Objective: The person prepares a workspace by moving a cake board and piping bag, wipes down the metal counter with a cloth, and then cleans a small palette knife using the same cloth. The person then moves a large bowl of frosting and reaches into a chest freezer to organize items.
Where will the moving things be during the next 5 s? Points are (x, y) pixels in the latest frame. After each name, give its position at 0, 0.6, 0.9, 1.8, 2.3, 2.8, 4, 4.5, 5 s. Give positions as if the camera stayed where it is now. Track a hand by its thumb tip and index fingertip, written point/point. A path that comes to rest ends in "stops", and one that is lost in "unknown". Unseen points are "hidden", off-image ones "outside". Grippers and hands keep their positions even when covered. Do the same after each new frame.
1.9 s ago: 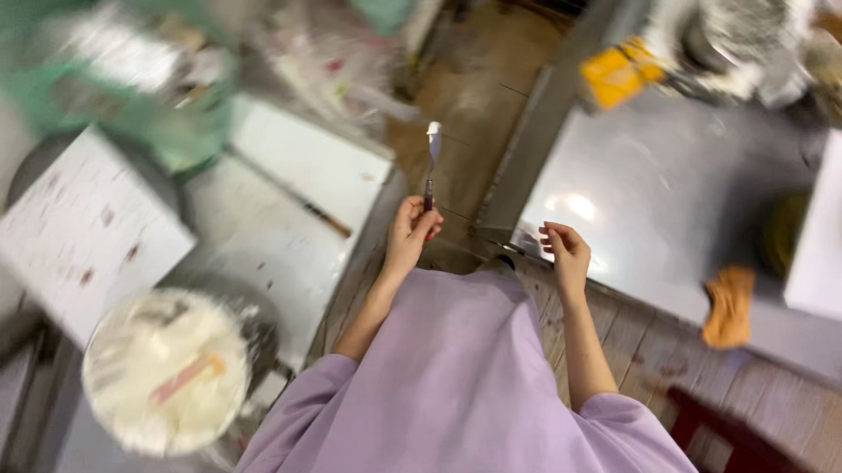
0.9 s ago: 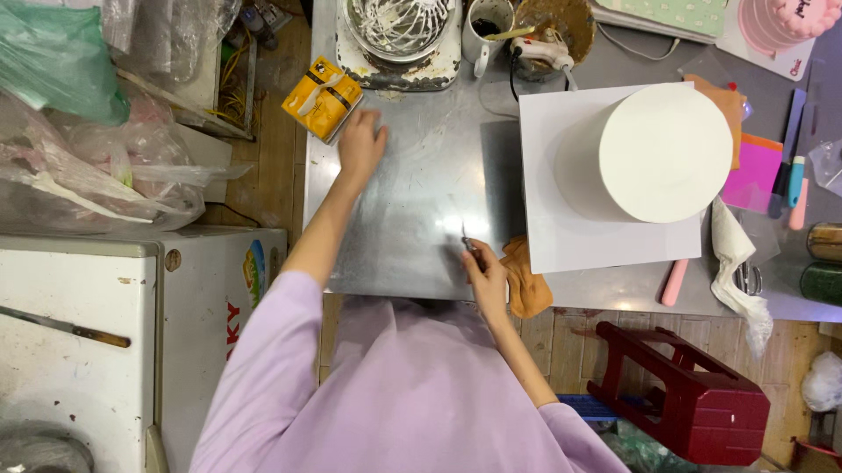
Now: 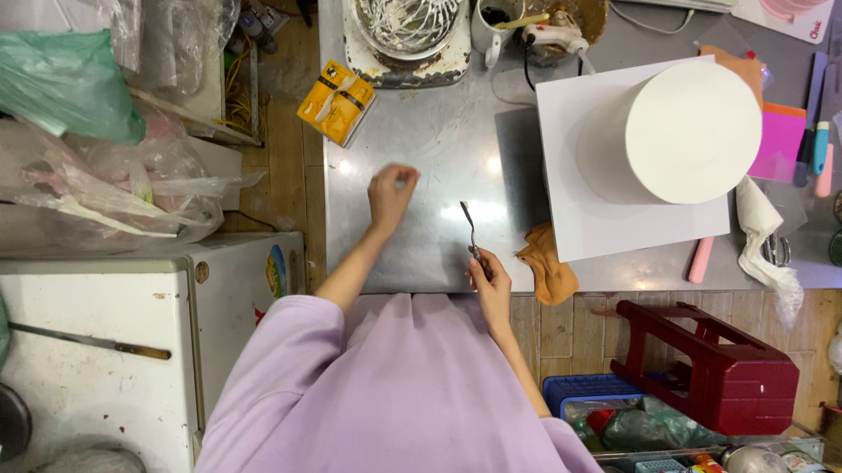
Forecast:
small metal palette knife: (472, 240) (506, 261) (513, 246) (256, 280) (182, 295) (189, 290) (519, 309) (622, 329) (585, 318)
smudged orange wiping cloth: (549, 264) (549, 264) (549, 264) (549, 264) (549, 264) (549, 264) (549, 264) (528, 242) (376, 186)
left hand: (414, 169)/(410, 167) (419, 94)/(419, 91) (463, 175)/(464, 174) (212, 276)/(196, 274) (106, 291)/(94, 286) outside (452, 299)/(460, 283) (563, 279)/(556, 237) (391, 194)/(379, 170)
right hand: (471, 260)/(471, 249) (508, 282)/(503, 271) (520, 264)/(503, 258) (286, 300)/(270, 280) (206, 309)/(190, 292) (212, 305)/(198, 289) (508, 326)/(490, 325) (613, 347)/(592, 343) (577, 333)/(559, 334)

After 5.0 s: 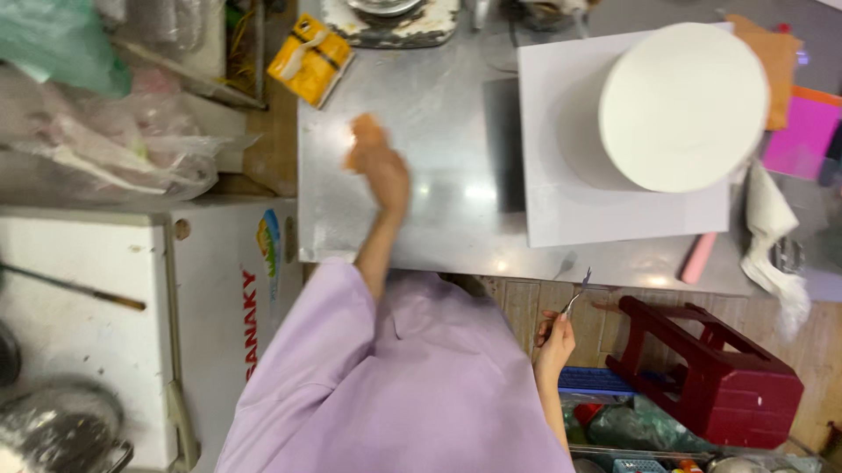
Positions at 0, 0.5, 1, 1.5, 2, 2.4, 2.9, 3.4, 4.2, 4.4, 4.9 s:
small metal palette knife: (572, 301) (506, 270) (521, 284) (568, 323) (577, 345) (483, 277) (506, 234) (490, 177) (473, 148) stops
smudged orange wiping cloth: (367, 142) (413, 78) (505, 182) (395, 185) (514, 241) (305, 120) (378, 144) (429, 123) (381, 206) stops
flat folded orange cloth: (771, 63) (771, 63) (771, 63) (771, 63) (771, 63) (771, 63) (771, 63) (771, 63) (771, 63) (771, 63) (803, 65)
white frosted cake on a square board: (642, 129) (642, 129) (642, 129) (642, 129) (642, 129) (642, 129) (642, 129) (642, 129) (631, 121) (633, 117) (544, 166)
left hand: (382, 153)/(370, 124) (419, 108)/(432, 77) (476, 187)/(503, 179) (416, 215)/(412, 176) (503, 261)/(530, 246) (314, 143)/(312, 115) (387, 171)/(392, 140) (421, 153)/(443, 130) (545, 180)/(533, 167) (557, 173)/(549, 164) (472, 210)/(466, 205)
right hand: (562, 315)/(544, 315) (499, 288)/(488, 292) (506, 303)/(492, 304) (559, 342)/(543, 340) (561, 364)/(545, 359) (472, 299)/(463, 300) (480, 247)/(477, 242) (478, 190)/(491, 182) (616, 270)/(616, 261) (712, 256)/(698, 242) (763, 96)/(805, 77)

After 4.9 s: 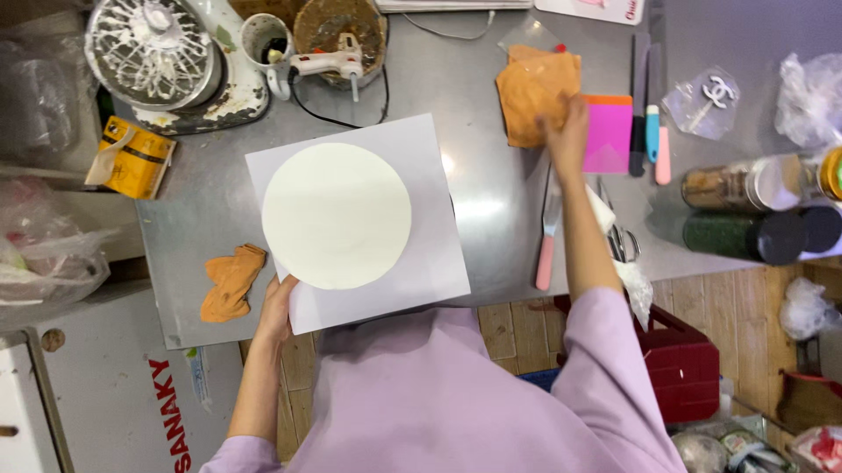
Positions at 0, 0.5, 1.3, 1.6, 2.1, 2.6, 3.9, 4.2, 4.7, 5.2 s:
smudged orange wiping cloth: (232, 282) (232, 282) (232, 282) (232, 282) (232, 282) (227, 286) (180, 343) (132, 321) (191, 305) (170, 238)
flat folded orange cloth: (537, 96) (541, 108) (308, 380) (124, 335) outside stops
white frosted cake on a square board: (353, 221) (359, 239) (417, 176) stops
clear plastic sheet with a red tab: (539, 39) (566, 58) (387, 301) (135, 239) (248, 237) stops
left hand: (297, 274)/(303, 266) (303, 289)/(305, 278) (298, 313)/(297, 251) (189, 299)/(204, 271) (221, 302)/(200, 282) (232, 308)/(202, 286) (40, 342)/(67, 322) outside (70, 352)/(109, 297) (179, 274)/(174, 228)
right hand: (540, 118)/(566, 97) (555, 93)/(561, 82) (415, 330)/(419, 289) (224, 255)/(217, 246) (301, 250)/(297, 258) (252, 313)/(263, 311) (247, 306)/(209, 285) (279, 301)/(215, 288) (165, 343)/(168, 290) (201, 353)/(205, 312)

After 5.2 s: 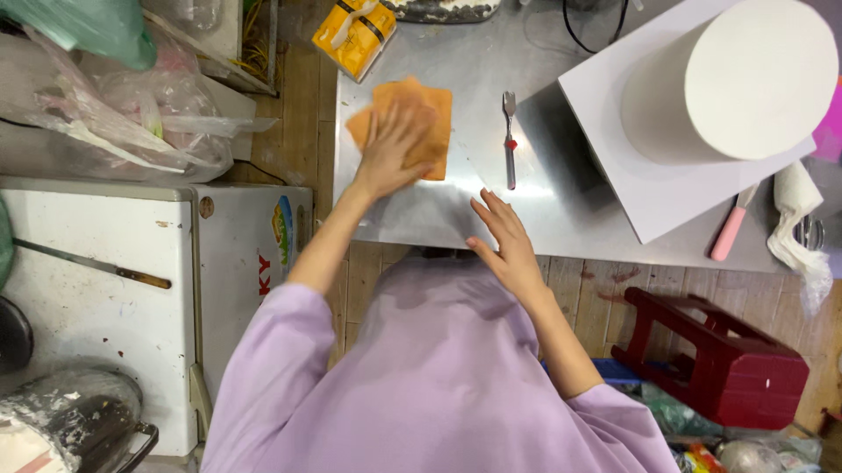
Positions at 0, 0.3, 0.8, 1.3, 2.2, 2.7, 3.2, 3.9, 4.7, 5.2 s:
small metal palette knife: (509, 139) (509, 139) (522, 140) (536, 143) stops
smudged orange wiping cloth: (397, 129) (410, 124) (413, 122) (409, 124) (413, 128) (414, 98) (424, 120) stops
white frosted cake on a square board: (704, 108) (704, 108) (704, 108) (704, 108) (704, 108) (704, 108) (695, 91) (723, 98) (727, 137) (727, 137)
white piping bag: (793, 217) (793, 217) (793, 217) (793, 217) (793, 217) (793, 217) (793, 217) (811, 198) (663, 288) (407, 347)
clear plastic sheet with a red tab: (505, 143) (505, 143) (522, 126) (495, 109) (506, 124) (520, 89) stops
left hand: (423, 163)/(419, 117) (450, 138)/(439, 94) (444, 141)/(431, 100) (448, 166)/(427, 107) (439, 177)/(415, 123) (460, 140)/(427, 97) (605, 164)/(595, 160) (575, 162)/(597, 162) (391, 341)/(401, 314) outside
right hand: (466, 238)/(473, 200) (499, 189)/(517, 169) (507, 136)/(524, 137) (483, 127)/(493, 120) (491, 132)/(502, 123) (540, 206)/(538, 193) (715, 221)/(714, 207) (841, 205)/(801, 184) (772, 279)/(731, 319) (378, 342)/(392, 386)

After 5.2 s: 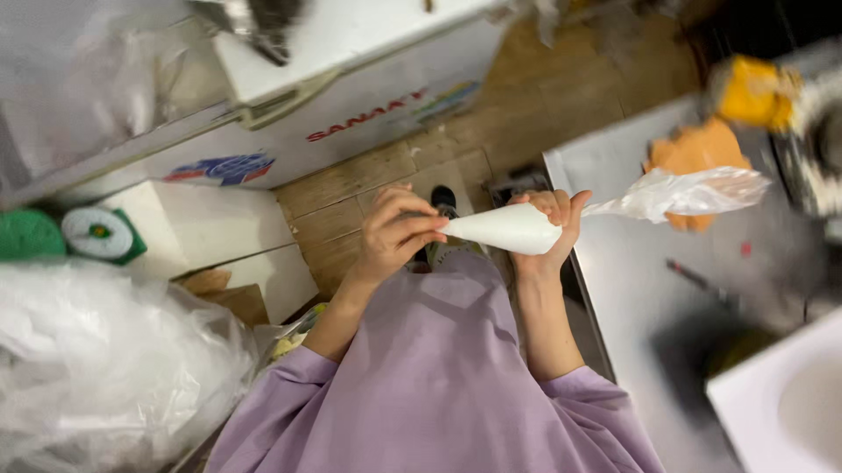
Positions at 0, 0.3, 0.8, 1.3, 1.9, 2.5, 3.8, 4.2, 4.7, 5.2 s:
white piping bag: (529, 229) (470, 168) (339, 78) (268, 27) outside (166, 81) (166, 81) (166, 81) hidden hidden
large metal bowl of frosting with a spatula: (257, 20) (257, 20) (257, 20) (257, 20) (257, 20) (257, 20) outside (554, 93) (633, 311) (608, 151)
left hand: (445, 238)/(442, 220) (352, 170)/(343, 172) (276, 71)/(257, 37) outside (64, 25)/(27, 20) (238, 0)/outside outside (388, 65)/(410, 57) (481, 152)/(496, 154) (509, 148)/(509, 161)
right hand: (594, 194)/(561, 227) (522, 126)/(484, 145) outside outside outside (303, 27)/(320, 2) (467, 57)/(472, 63) (505, 190)/(507, 188) (539, 317)/(536, 318) (558, 219)/(556, 226)

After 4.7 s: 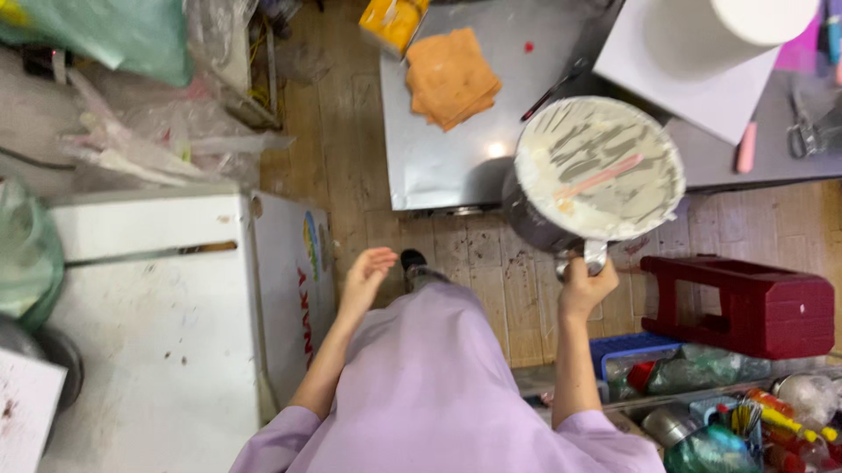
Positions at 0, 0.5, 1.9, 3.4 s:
smudged orange wiping cloth: (450, 78) (450, 78) (450, 78) (442, 63)
large metal bowl of frosting with a spatula: (596, 171) (418, 145) (72, 261) (72, 261)
left hand: (386, 266)/(391, 250) (388, 236)/(398, 232) (416, 130)/(413, 123) (451, 59)/(445, 49)
right hand: (575, 253)/(577, 256) (475, 209)/(481, 212) (505, 176)/(502, 178) (477, 33)/(486, 34)

